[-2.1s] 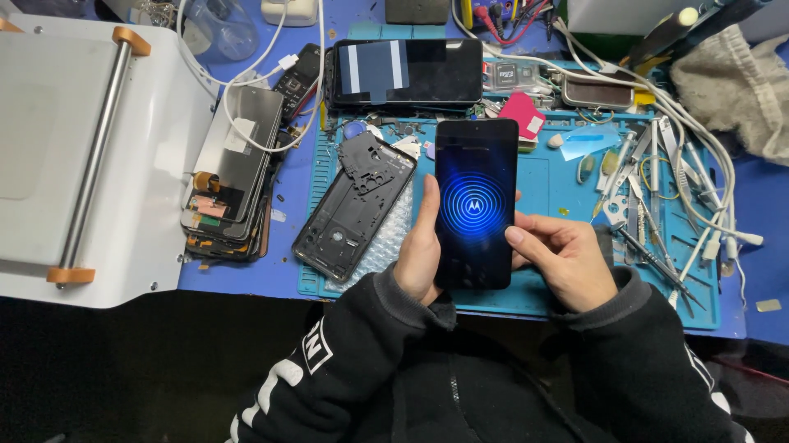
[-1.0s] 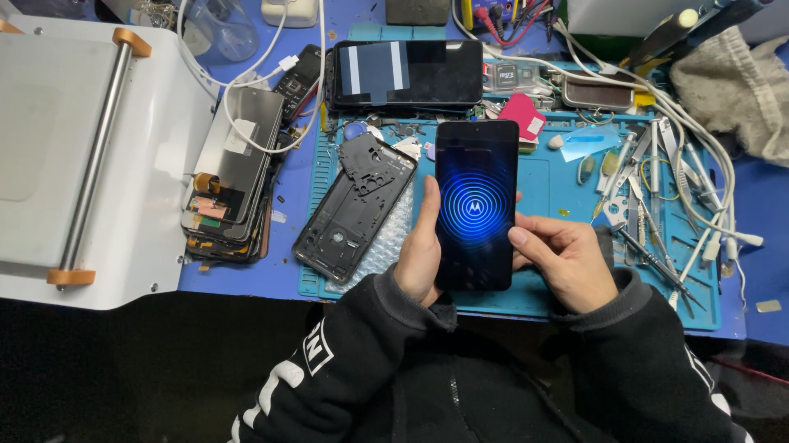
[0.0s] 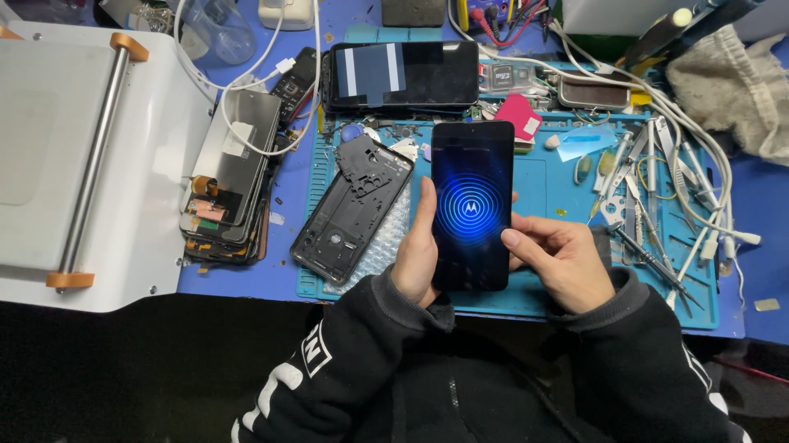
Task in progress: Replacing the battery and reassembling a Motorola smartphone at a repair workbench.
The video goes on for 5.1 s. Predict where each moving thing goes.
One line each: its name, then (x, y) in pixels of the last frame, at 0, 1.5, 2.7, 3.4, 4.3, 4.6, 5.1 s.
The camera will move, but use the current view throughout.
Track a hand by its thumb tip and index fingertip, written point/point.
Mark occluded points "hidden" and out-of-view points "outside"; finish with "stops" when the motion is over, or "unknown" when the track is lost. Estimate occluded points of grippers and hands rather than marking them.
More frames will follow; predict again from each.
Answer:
right hand: (508, 237)/(494, 220) (516, 229)/(498, 218) (542, 221)/(508, 224) stops

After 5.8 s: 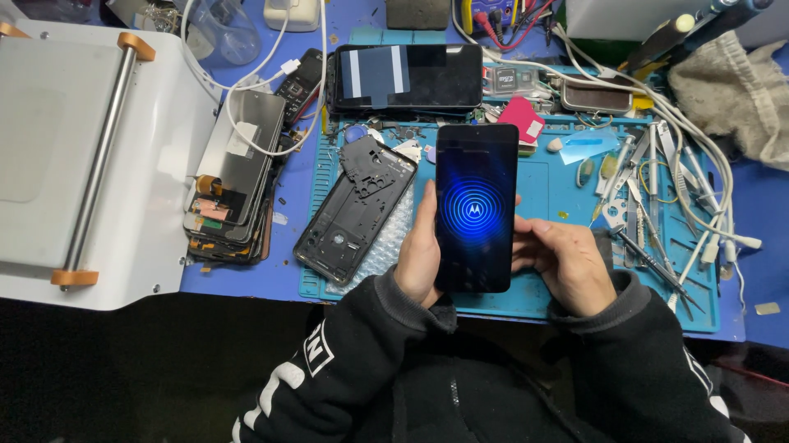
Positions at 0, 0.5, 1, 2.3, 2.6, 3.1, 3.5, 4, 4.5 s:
left hand: (430, 180)/(504, 189) (431, 180)/(502, 190) (429, 181)/(499, 190) (429, 183)/(500, 194) (430, 184)/(500, 194) (432, 180)/(505, 197) (432, 188)/(480, 195) (436, 186)/(510, 206) (435, 189)/(496, 206)
right hand: (543, 225)/(511, 227) (542, 226)/(509, 226) (542, 225)/(510, 227) (542, 227)/(509, 233) (543, 227)/(510, 235) (548, 227)/(533, 219) (486, 285)/(484, 253) (529, 223)/(535, 192) (530, 223)/(527, 204)

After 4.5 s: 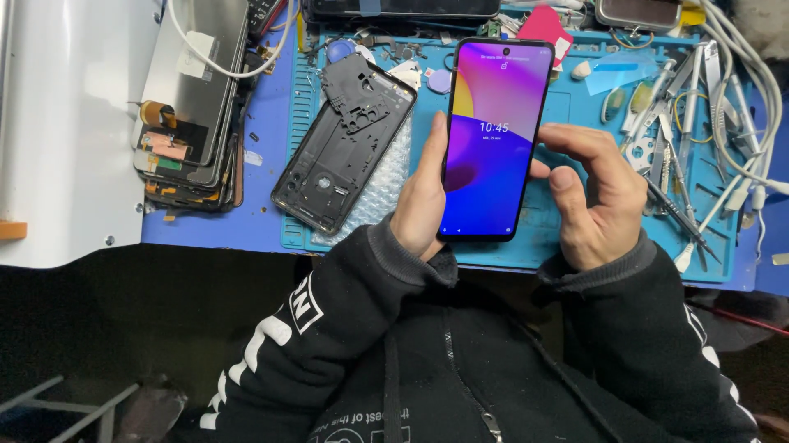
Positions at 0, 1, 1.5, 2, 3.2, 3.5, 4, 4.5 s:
left hand: (437, 115)/(510, 139) (435, 116)/(507, 138) (430, 117)/(501, 125) (436, 114)/(521, 142) (433, 116)/(507, 127) (431, 118)/(503, 132) (434, 115)/(524, 139) (430, 118)/(500, 130)
right hand: (554, 162)/(550, 138) (553, 163)/(550, 135) (489, 261)/(490, 209) (541, 170)/(546, 132) (503, 202)/(527, 133) (503, 237)/(505, 212) (517, 190)/(552, 127) (489, 215)/(501, 170)

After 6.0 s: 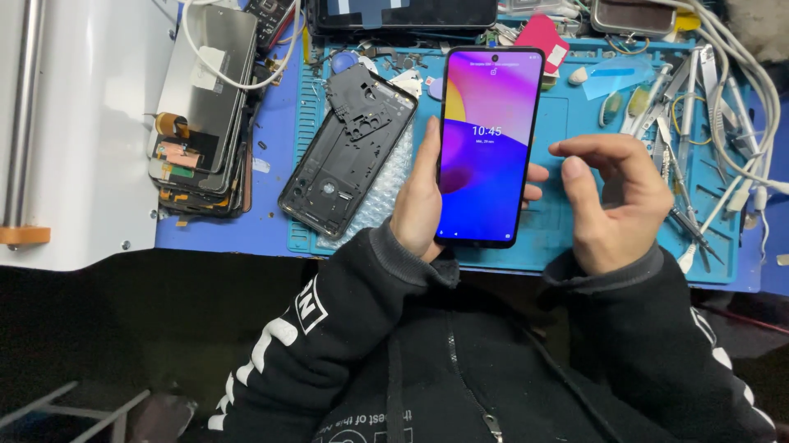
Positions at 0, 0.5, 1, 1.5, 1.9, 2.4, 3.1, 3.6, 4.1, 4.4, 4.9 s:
left hand: (428, 117)/(525, 148) (441, 114)/(529, 156) (446, 115)/(534, 159) (448, 114)/(541, 155) (447, 114)/(540, 151) (445, 119)/(539, 156) (438, 118)/(529, 163) (425, 118)/(497, 125) (427, 118)/(502, 130) (428, 119)/(507, 138) (428, 119)/(504, 137)
right hand: (564, 163)/(572, 152) (563, 148)/(553, 156) (556, 153)/(548, 163) (557, 155)/(550, 166) (556, 156)/(551, 170) (555, 157)/(551, 175) (551, 160)/(549, 176) (487, 253)/(493, 205) (490, 223)/(500, 170) (492, 219)/(512, 166) (489, 221)/(501, 168)

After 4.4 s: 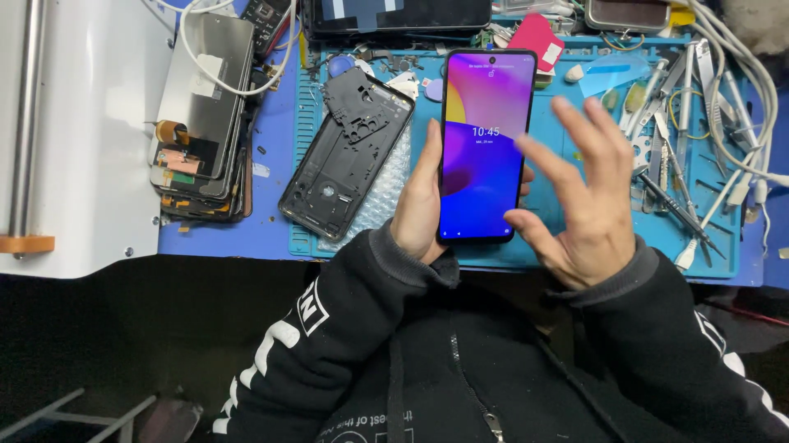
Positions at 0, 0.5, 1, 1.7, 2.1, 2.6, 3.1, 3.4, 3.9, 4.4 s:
left hand: (427, 123)/(508, 140) (428, 123)/(505, 139) (440, 128)/(505, 137) (438, 125)/(504, 140) (430, 121)/(509, 137) (428, 120)/(510, 136) (418, 119)/(490, 124) (422, 118)/(493, 127) (425, 119)/(492, 125) (425, 118)/(489, 121)
right hand: (496, 221)/(514, 168) (492, 223)/(503, 170) (512, 173)/(541, 94) (518, 178)/(529, 144) (497, 199)/(515, 135) (514, 195)/(545, 122) (482, 239)/(495, 186) (480, 237)/(480, 188) (492, 226)/(490, 183) (497, 226)/(494, 185)

